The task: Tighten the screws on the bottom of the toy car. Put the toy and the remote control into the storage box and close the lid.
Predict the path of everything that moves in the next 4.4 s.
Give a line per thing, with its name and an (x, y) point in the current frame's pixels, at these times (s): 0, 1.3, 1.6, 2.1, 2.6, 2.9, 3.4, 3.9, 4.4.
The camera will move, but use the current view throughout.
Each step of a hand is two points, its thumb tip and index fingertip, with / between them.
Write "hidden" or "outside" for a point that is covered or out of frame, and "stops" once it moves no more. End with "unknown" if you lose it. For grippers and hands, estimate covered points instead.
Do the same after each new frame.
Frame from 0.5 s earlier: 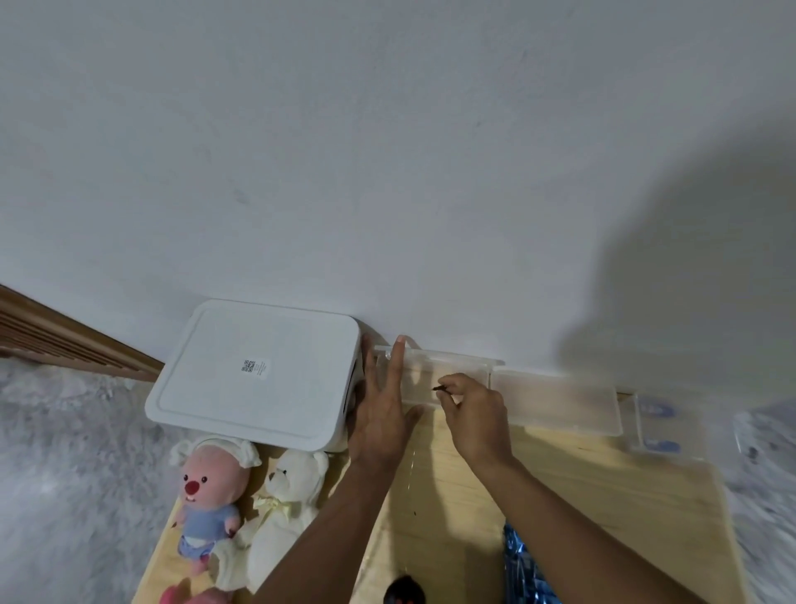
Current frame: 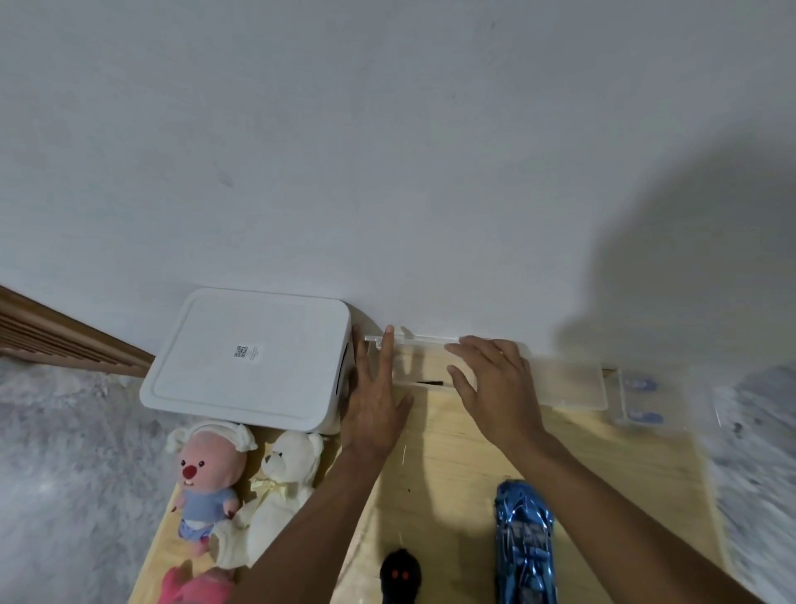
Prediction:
white storage box lid: (249, 355) (263, 356) (267, 352) (261, 352) (390, 378) (644, 528) outside outside outside
pink plush doll in blue dress: (208, 483) (208, 483) (208, 483) (208, 483) (208, 483) (208, 483) (208, 483) (208, 483) (181, 498)
clear plastic case lid: (432, 342) (426, 379) stops
left hand: (417, 388)/(386, 327) (235, 352)/(197, 310) (238, 363)/(208, 318) (231, 362)/(207, 325) (356, 395)/(335, 326) (608, 543)/(600, 452) outside/(654, 560) (363, 473)/(372, 444) (220, 512)/(209, 465)
right hand: (456, 369)/(452, 344) (296, 378)/(327, 329) (288, 365)/(329, 329) (283, 362)/(317, 331) (398, 435)/(445, 393) (654, 596)/(701, 578) outside (415, 514)/(431, 471) (244, 546)/(309, 472)

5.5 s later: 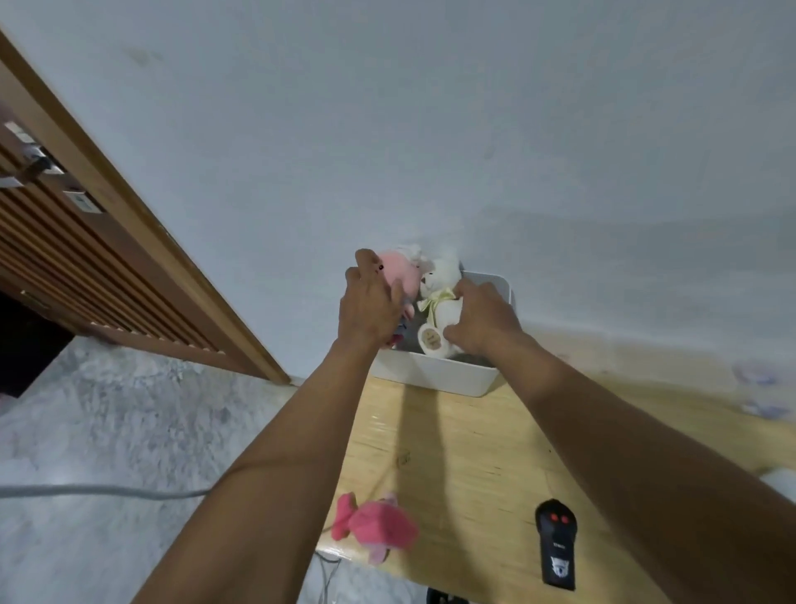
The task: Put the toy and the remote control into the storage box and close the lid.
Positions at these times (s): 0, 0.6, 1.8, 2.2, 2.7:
pink plush doll in blue dress: (398, 289) (437, 341) stops
white teddy bear: (440, 305) (453, 323) stops
small bright pink plush toy: (376, 523) (376, 523) (430, 300) (413, 324) (414, 345)
black remote control: (557, 543) (557, 543) (483, 315) (456, 335) (460, 332)
left hand: (394, 281)/(374, 265) (425, 331)/(420, 321) (425, 318)/(423, 287) (413, 340)/(410, 315) (545, 331)/(551, 322)
right hand: (447, 331)/(455, 295) (502, 360)/(500, 347) (476, 332)/(477, 311) (462, 341)/(462, 326) (633, 366)/(636, 353)

